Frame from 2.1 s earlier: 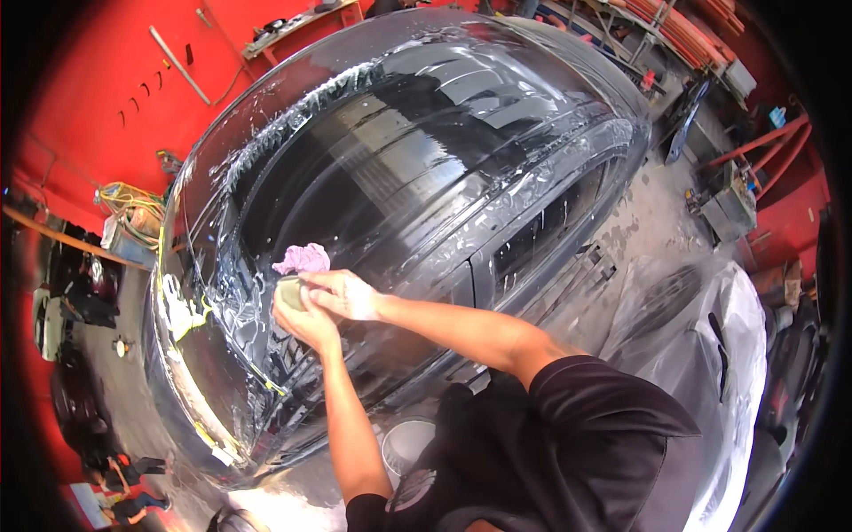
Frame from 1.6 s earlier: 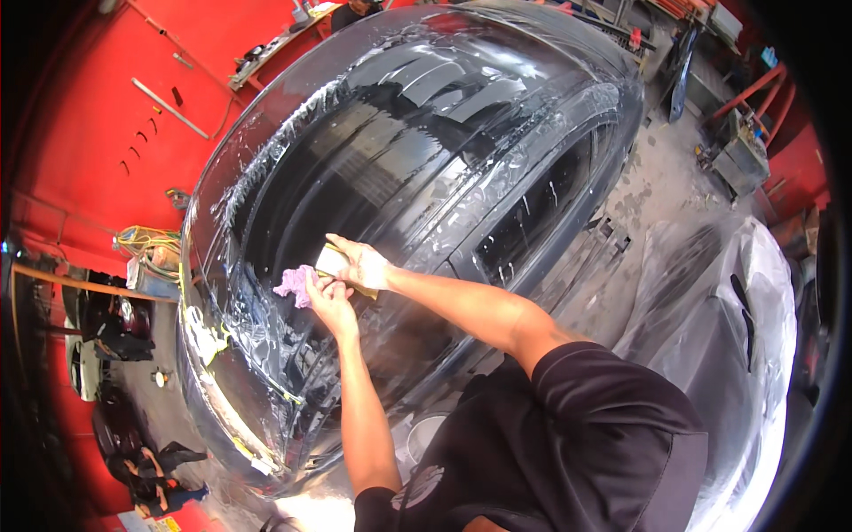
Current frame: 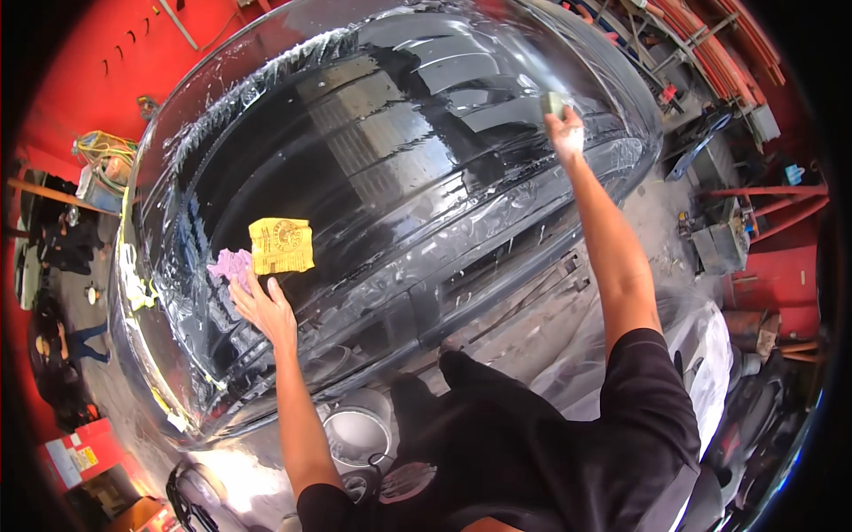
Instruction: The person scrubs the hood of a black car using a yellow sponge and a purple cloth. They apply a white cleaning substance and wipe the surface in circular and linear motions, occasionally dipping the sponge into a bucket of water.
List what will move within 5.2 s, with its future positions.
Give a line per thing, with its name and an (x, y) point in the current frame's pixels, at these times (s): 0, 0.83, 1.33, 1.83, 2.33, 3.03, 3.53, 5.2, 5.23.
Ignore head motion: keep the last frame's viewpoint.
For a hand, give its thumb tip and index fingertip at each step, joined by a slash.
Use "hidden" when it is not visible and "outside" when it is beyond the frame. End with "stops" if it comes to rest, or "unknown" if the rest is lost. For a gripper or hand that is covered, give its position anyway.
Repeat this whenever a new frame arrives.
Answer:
pale green sanding block: (552, 106) (504, 54) (230, 137) (432, 34) (222, 126) (446, 56) (225, 161) (469, 63) (488, 56)
left hand: (266, 282)/(240, 269) (273, 303)/(253, 289) (277, 296)/(256, 281) (273, 306)/(253, 288) (276, 306)/(256, 288) (271, 305)/(254, 288) (274, 299)/(258, 283) stops
right hand: (536, 115)/(541, 107) (496, 61)/(510, 60) (239, 151)/(243, 139) (424, 43)/(439, 43) (226, 139)/(231, 125) (435, 68)/(451, 65) (233, 173)/(235, 160) (442, 70)/(460, 71) (469, 63)/(490, 66)

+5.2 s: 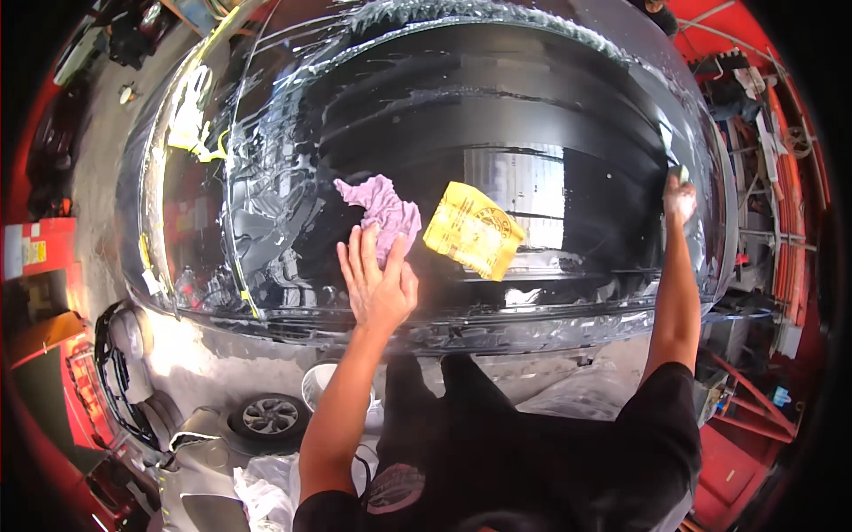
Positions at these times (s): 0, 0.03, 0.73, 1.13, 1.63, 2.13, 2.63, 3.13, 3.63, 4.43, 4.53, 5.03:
yellow-backed sandpaper sheet: (474, 231) (474, 231) (474, 231) (474, 231) (474, 231) (474, 231) (474, 231) (474, 231) (470, 219) (450, 354) (457, 363) (499, 383)
pale green sanding block: (683, 177) (692, 179) (415, 93) (644, 102) (272, 146) (652, 146) (300, 168) (477, 194) (470, 186) (472, 325) (479, 332) (506, 335)
left hand: (405, 266)/(400, 235) (409, 267)/(405, 235) (394, 264)/(389, 236) (406, 271)/(402, 239) (402, 264)/(399, 234) (399, 269)/(395, 241) (407, 257)/(396, 231) (405, 250)/(402, 233) (392, 256)/(368, 225) (444, 312)/(453, 286) (450, 316)/(459, 291) (473, 355)/(497, 325)
right hand: (663, 163)/(670, 172) (678, 172)/(685, 185) (414, 108)/(426, 90) (629, 101)/(640, 106) (275, 160)/(282, 141) (636, 148)/(647, 156) (307, 187)/(317, 165) (476, 217)/(482, 174) (464, 204)/(491, 162) (461, 343)/(497, 307) (468, 349)/(505, 317) (509, 347)/(527, 313)

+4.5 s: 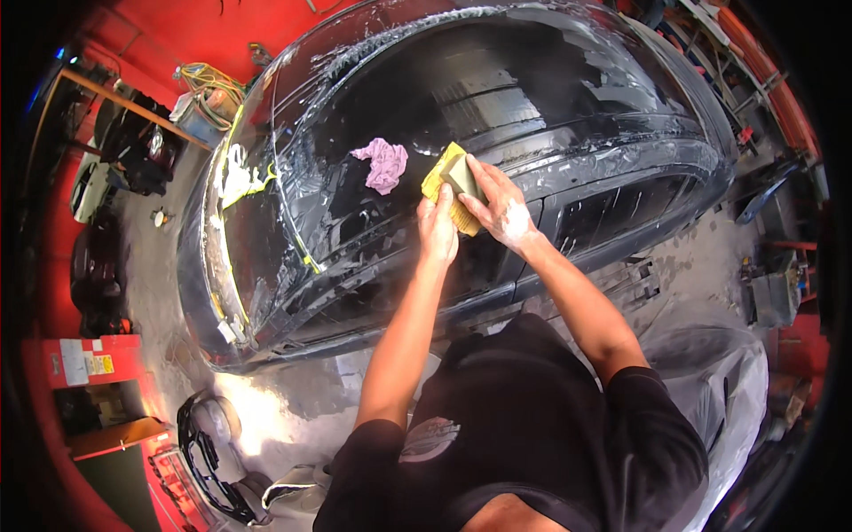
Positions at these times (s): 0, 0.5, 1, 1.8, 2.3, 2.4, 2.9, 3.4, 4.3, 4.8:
purple cloth: (383, 164) (383, 164) (383, 164) (383, 164) (369, 156) (351, 183) (320, 223) (318, 224) (315, 224) (312, 231)
yellow-backed sandpaper sheet: (447, 189) (483, 191) (514, 187) (510, 177) (406, 188) (380, 209) (369, 220) (362, 221) (361, 220) (354, 226)
pale green sanding block: (462, 177) (485, 175) (500, 178) (509, 160) (631, 85) (640, 97) (499, 68) (338, 173) (425, 117) (434, 122)
left hand: (445, 186)/(447, 171) (469, 199)/(480, 177) (500, 188)/(486, 174) (510, 169)/(504, 161) (388, 178)/(384, 171) (361, 207)/(355, 198) (352, 225)/(341, 221) (343, 224)/(335, 222) (343, 225)/(333, 223) (336, 231)/(326, 231)
right hand: (464, 197)/(471, 157) (493, 185)/(490, 154) (511, 194)/(502, 169) (517, 180)/(513, 144) (623, 89)/(632, 93) (631, 100)/(642, 106) (497, 80)/(504, 73) (346, 183)/(343, 168) (428, 131)/(434, 118) (439, 134)/(444, 118)

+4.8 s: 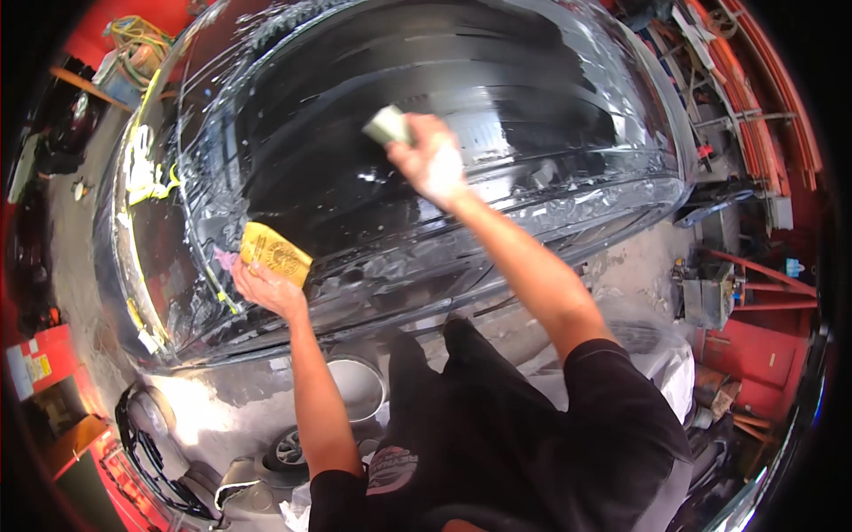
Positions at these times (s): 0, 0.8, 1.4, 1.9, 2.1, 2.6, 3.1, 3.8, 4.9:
purple cloth: (226, 261) (230, 258) (228, 256) (248, 273) (248, 273) (248, 273) (248, 273) (234, 262) (281, 363)
yellow-backed sandpaper sheet: (276, 255) (282, 253) (270, 251) (249, 258) (277, 272) (313, 273) (353, 280) (408, 215) (416, 200)
pale green sanding block: (389, 128) (411, 142) (300, 198) (260, 265) (278, 273) (323, 270) (359, 281) (416, 209) (422, 190)
left hand: (254, 261)/(242, 257) (258, 260)/(247, 254) (250, 262)/(250, 245) (249, 276)/(251, 242) (260, 278)/(272, 242) (299, 296)/(312, 251) (355, 299)/(345, 271) (255, 278)/(243, 274) (280, 374)/(274, 368)
right hand: (392, 146)/(402, 122) (410, 160)/(421, 139) (292, 205)/(306, 180) (278, 288)/(256, 248) (300, 292)/(278, 256) (344, 290)/(329, 253) (357, 319)/(361, 276) (430, 228)/(411, 203) (433, 212)/(417, 188)

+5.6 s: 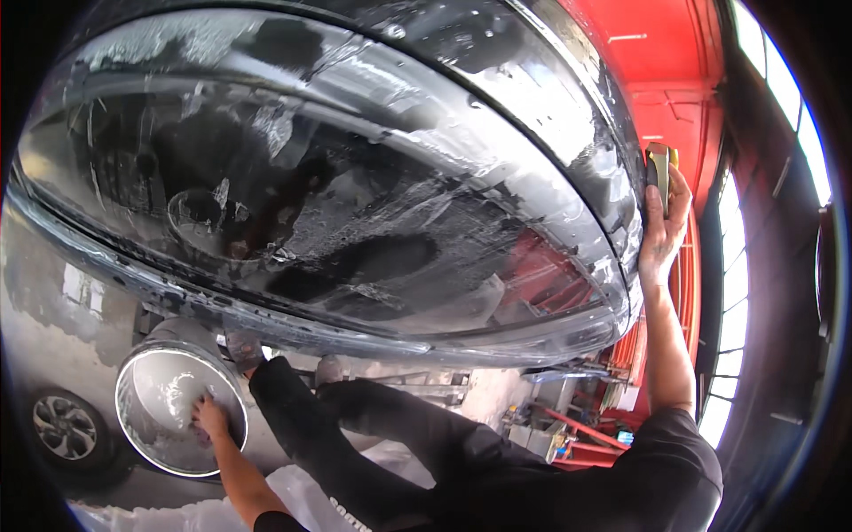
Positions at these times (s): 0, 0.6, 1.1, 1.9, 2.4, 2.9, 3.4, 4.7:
purple cloth: (202, 415) (156, 430) (667, 65) (606, 75) (602, 77) (587, 50) (559, 4) outside
yellow-backed sandpaper sheet: (654, 173) (611, 172) (618, 171) (620, 142) (614, 119) (619, 133) (617, 125) (624, 131)
pale green sanding block: (660, 176) (618, 174) (622, 174) (620, 136) (613, 113) (617, 126) (617, 117) (623, 125)
left hand: (207, 395)/(199, 389) (165, 435)/(158, 418) (654, 75)/(655, 67) (589, 107)/(597, 78) (588, 112)/(595, 82) (576, 90)/(581, 59) (549, 41)/(544, 10) (535, 10)/outside
right hand: (654, 187)/(669, 166) (602, 197)/(627, 167) (610, 195)/(630, 161) (613, 147)/(625, 129) (609, 120)/(620, 105) (611, 138)/(622, 117) (613, 128)/(620, 110) (619, 135)/(627, 117)

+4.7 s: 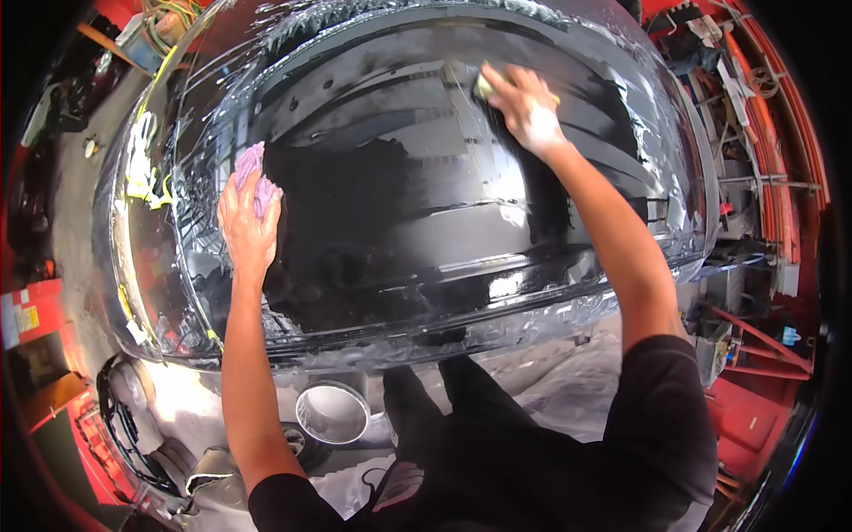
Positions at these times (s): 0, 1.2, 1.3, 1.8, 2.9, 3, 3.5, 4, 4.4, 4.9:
purple cloth: (253, 176) (234, 184) (247, 178) (250, 178) (223, 236) (221, 238) (221, 237) (222, 240) (212, 236) (281, 257)
yellow-backed sandpaper sheet: (495, 89) (490, 190) (475, 124) (489, 92) (338, 88) (330, 88) (269, 91) (260, 96) (307, 173) (381, 287)
pale green sanding block: (489, 85) (488, 190) (469, 123) (483, 90) (329, 86) (321, 86) (260, 90) (250, 96) (305, 167) (379, 277)
left hand: (274, 194)/(255, 171) (257, 202)/(238, 183) (266, 197)/(247, 176) (271, 196)/(250, 174) (244, 259)/(225, 239) (245, 261)/(225, 242) (249, 257)/(227, 238) (250, 262)/(226, 243) (241, 244)/(219, 230) (340, 298)/(345, 269)
right hand: (496, 99)/(484, 70) (487, 180)/(467, 152) (480, 134)/(457, 105) (492, 104)/(475, 77) (345, 97)/(318, 73) (337, 101)/(314, 74) (273, 101)/(253, 82) (260, 110)/(241, 92) (303, 186)/(304, 151) (387, 242)/(357, 252)

